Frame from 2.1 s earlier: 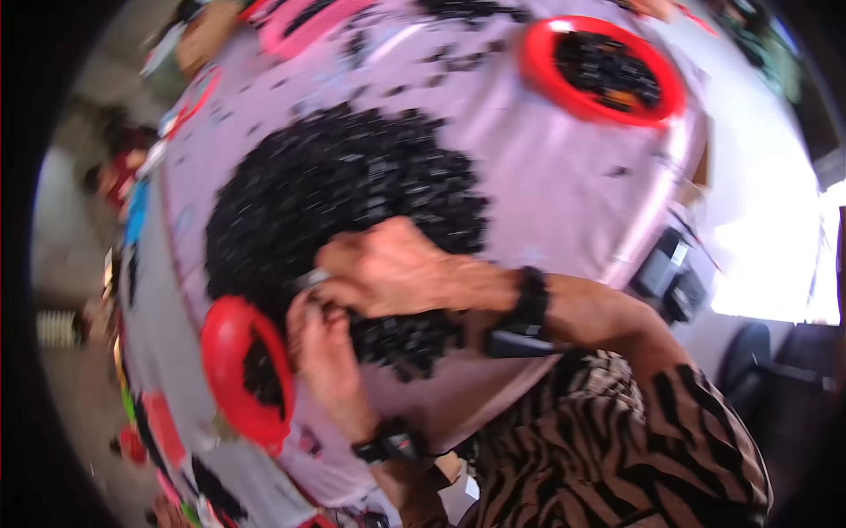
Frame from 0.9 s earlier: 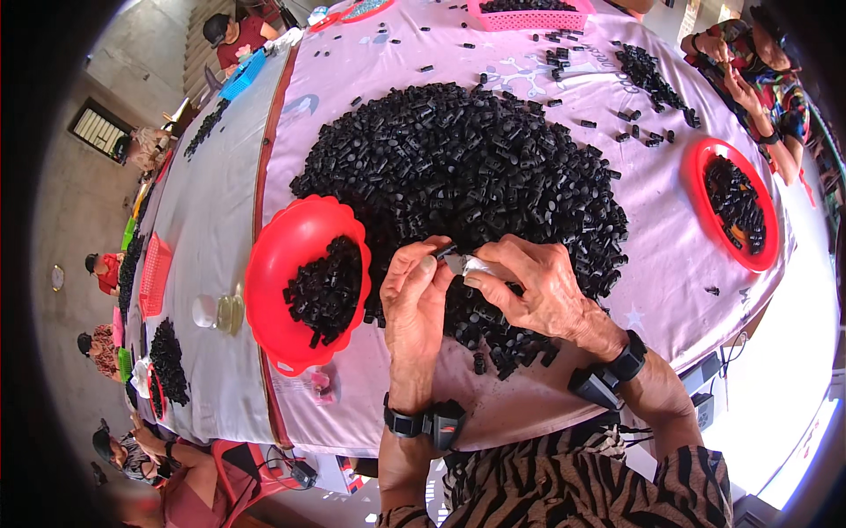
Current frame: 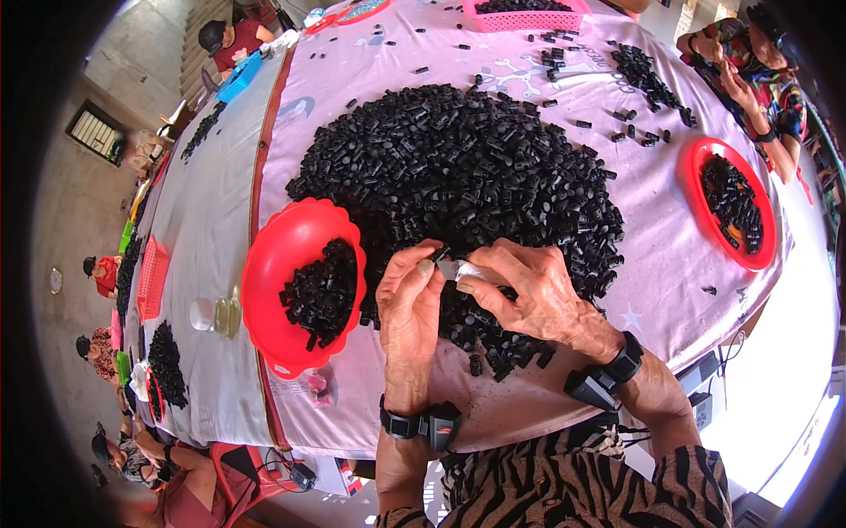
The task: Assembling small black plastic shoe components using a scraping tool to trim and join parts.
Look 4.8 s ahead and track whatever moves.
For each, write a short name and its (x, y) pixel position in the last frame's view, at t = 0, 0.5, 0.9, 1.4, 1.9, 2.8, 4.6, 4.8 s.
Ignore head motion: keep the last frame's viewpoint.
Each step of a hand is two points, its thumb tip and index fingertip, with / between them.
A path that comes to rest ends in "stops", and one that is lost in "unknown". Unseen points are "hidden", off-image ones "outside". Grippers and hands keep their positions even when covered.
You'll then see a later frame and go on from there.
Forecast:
metal scraping blade with wrapped handle: (460, 271) (463, 267) (462, 271) (462, 271) (461, 271) (461, 269) (475, 246) (471, 251)
small black plastic piece: (439, 253) (439, 258) (437, 259) (437, 259) (437, 261) (436, 259) (434, 270) (435, 275)
right hand: (471, 283)/(480, 263) (472, 282)/(482, 262) (472, 283)/(482, 268) (471, 284)/(482, 266) (471, 284)/(482, 270) (471, 282)/(483, 269) (482, 257)/(492, 246) (478, 264)/(492, 246)

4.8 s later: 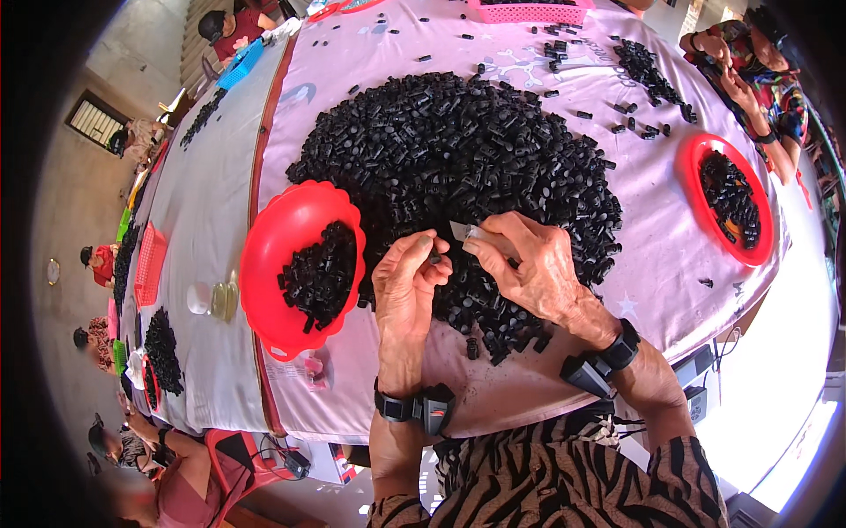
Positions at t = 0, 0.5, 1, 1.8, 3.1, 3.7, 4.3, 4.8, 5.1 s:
metal scraping blade with wrapped handle: (471, 234) (469, 238) (460, 253) (460, 252) (457, 251) (475, 228) (475, 230) (474, 231) (468, 239)
small black plastic piece: (434, 257) (432, 249) (438, 242) (441, 242) (434, 240) (428, 240) (436, 256) (431, 249) (431, 239)
right hand: (477, 247)/(491, 229) (477, 251)/(489, 233) (470, 266)/(481, 249) (469, 268)/(481, 247) (466, 264)/(477, 251) (479, 242)/(494, 226) (484, 242)/(497, 228) (481, 243)/(497, 229) (478, 249)/(488, 238)

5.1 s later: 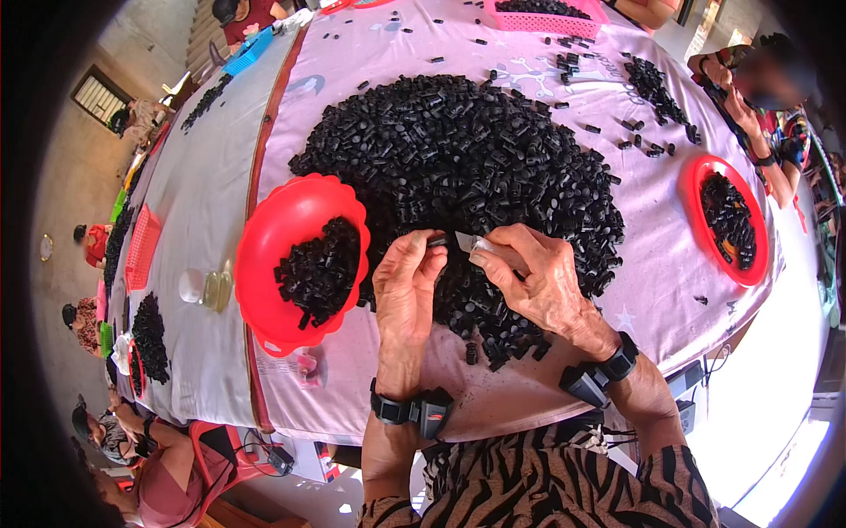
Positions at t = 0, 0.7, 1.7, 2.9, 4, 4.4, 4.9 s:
metal scraping blade with wrapped handle: (475, 244) (471, 252) (471, 238) hidden (516, 205) (486, 234) (480, 241)
small black plastic piece: (436, 242) (444, 250) (453, 252) (445, 247) (446, 252) (441, 247) (440, 255)
left hand: (413, 238)/(423, 233) (427, 249)/(431, 231) (441, 254)/(447, 229) (434, 249)/(440, 228) (434, 253)/(443, 233) (430, 248)/(440, 227) (427, 245)/(439, 234)

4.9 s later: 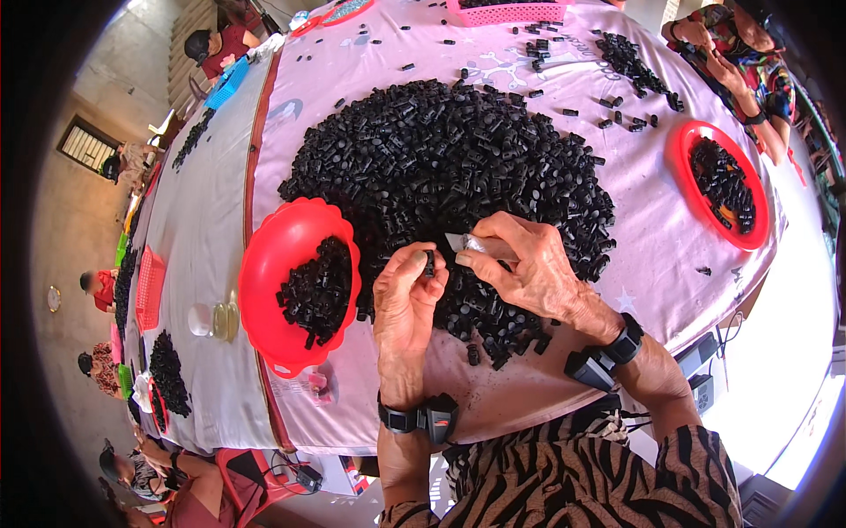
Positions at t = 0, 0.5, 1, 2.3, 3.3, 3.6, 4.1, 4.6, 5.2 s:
metal scraping blade with wrapped handle: (465, 243) (457, 264) (456, 265) (475, 225) (471, 234) (468, 236) (471, 232) (471, 232) (467, 246)
small black plastic piece: (428, 263) (432, 254) (433, 257) (397, 270) hidden hidden hidden hidden hidden
small black plastic piece: hidden hidden hidden hidden hidden (406, 270) (434, 252) (427, 245) (428, 245)
left hand: (413, 254)/(425, 241) (417, 256)/(425, 233) (418, 256)/(426, 236) (386, 256)/(392, 248) (414, 272)/(412, 252) (410, 274)/(411, 254) (426, 256)/(425, 230) (438, 258)/(424, 226) (417, 244)/(425, 225)
right hand: (467, 259)/(484, 238) (460, 279)/(476, 263) (461, 278)/(476, 262) (476, 240)/(494, 223) (473, 250)/(491, 233) (471, 254)/(487, 235) (472, 248)/(489, 230) (472, 250)/(488, 231) (471, 259)/(485, 241)

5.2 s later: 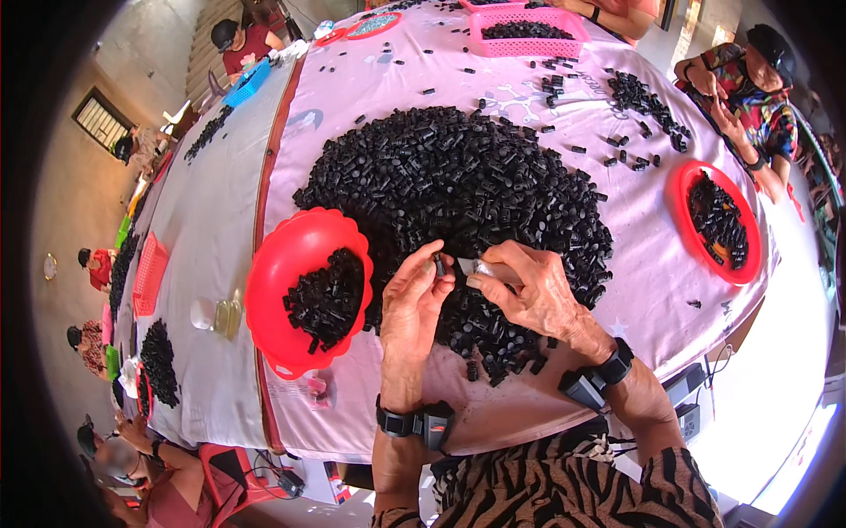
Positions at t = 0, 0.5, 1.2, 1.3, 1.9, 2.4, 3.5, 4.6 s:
metal scraping blade with wrapped handle: (476, 268) (470, 276) (468, 279) (468, 278) (469, 277) (466, 280) (459, 280) (473, 268)
right hand: (479, 280)/(493, 264) (474, 292)/(488, 276) (470, 294)/(485, 273) (470, 294)/(484, 274) (474, 289)/(487, 276) (471, 292)/(481, 280) (463, 293)/(473, 286) (475, 281)/(482, 270)

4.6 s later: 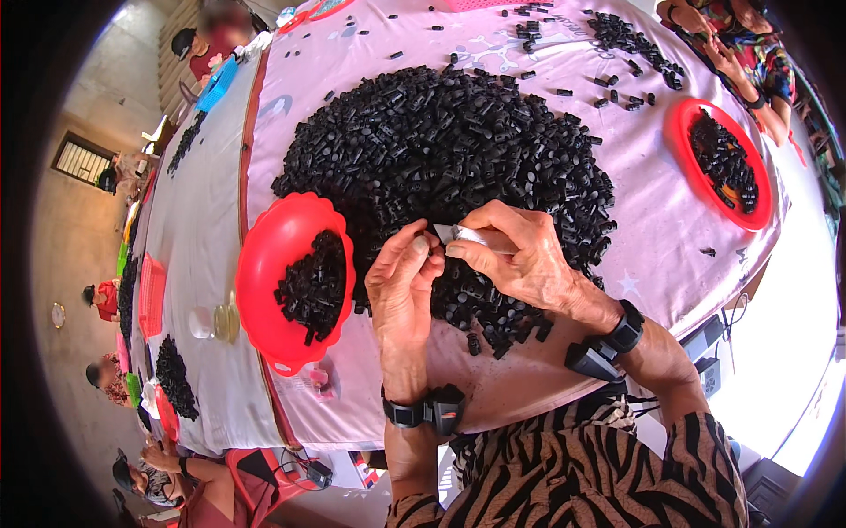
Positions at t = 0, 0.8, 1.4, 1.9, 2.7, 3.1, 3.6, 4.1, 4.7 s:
metal scraping blade with wrapped handle: (456, 234) (455, 234) (451, 236) (444, 251) (447, 248) (447, 248) (455, 225) (445, 250) (454, 227)
left hand: (416, 244)/(417, 219) (424, 244)/(411, 212) (418, 247)/(418, 226) (401, 244)/(400, 226) (408, 241)/(418, 221) stops
right hand: (459, 248)/(467, 234) (457, 251)/(472, 232) (462, 245)/(465, 229) (458, 267)/(456, 242) (455, 262)/(468, 241) (455, 261)/(469, 243) (465, 239)/(478, 225) (456, 261)/(469, 246) (464, 238)/(476, 218)

